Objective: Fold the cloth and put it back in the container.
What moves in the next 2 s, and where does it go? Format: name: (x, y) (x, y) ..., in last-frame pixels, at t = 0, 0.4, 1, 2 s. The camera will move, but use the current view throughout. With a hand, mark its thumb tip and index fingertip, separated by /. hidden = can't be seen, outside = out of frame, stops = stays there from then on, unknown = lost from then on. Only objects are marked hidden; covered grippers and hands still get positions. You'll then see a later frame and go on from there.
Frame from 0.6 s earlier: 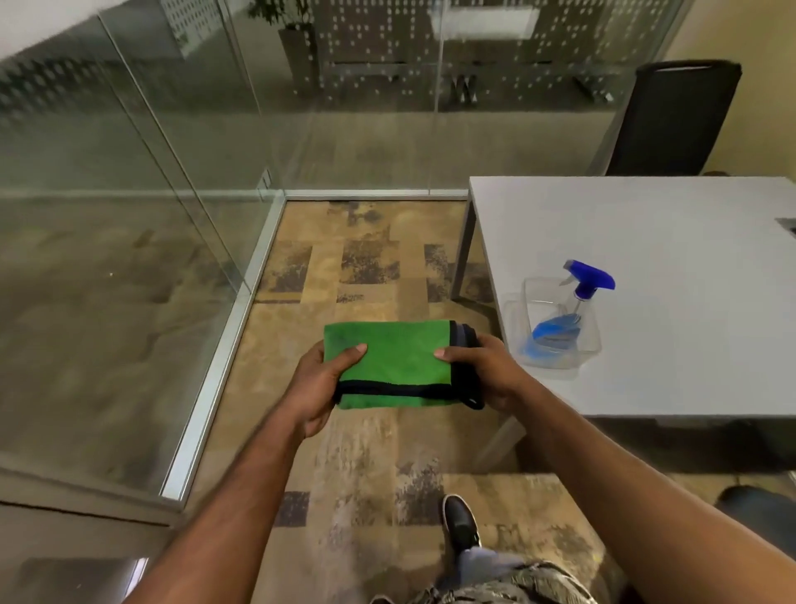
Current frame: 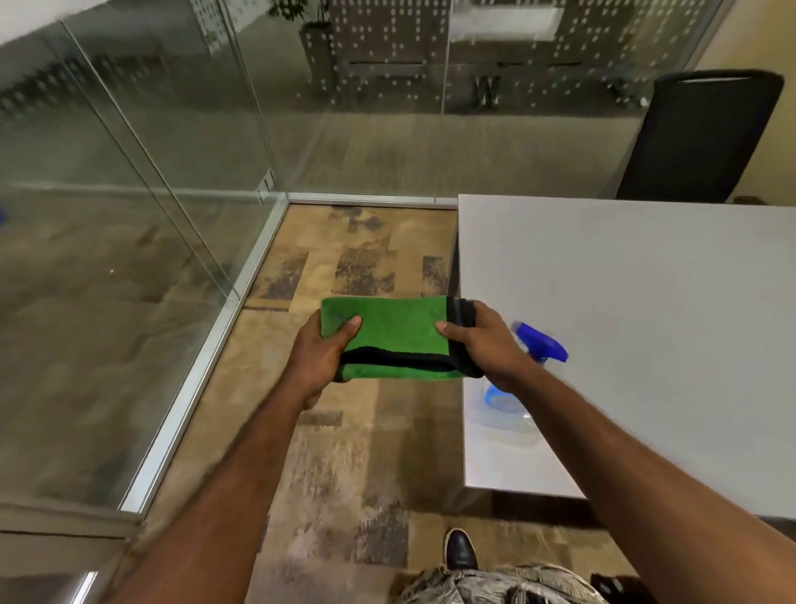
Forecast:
green cloth with black trim: (398, 338) (456, 257) (511, 313) (511, 352)
left hand: (356, 317)/(354, 311) (423, 234)/(419, 237) (478, 301)/(480, 296) (501, 342)/(480, 332)
right hand: (436, 325)/(440, 311) (498, 248)/(502, 237) (546, 318)/(552, 310) (545, 352)/(545, 347)

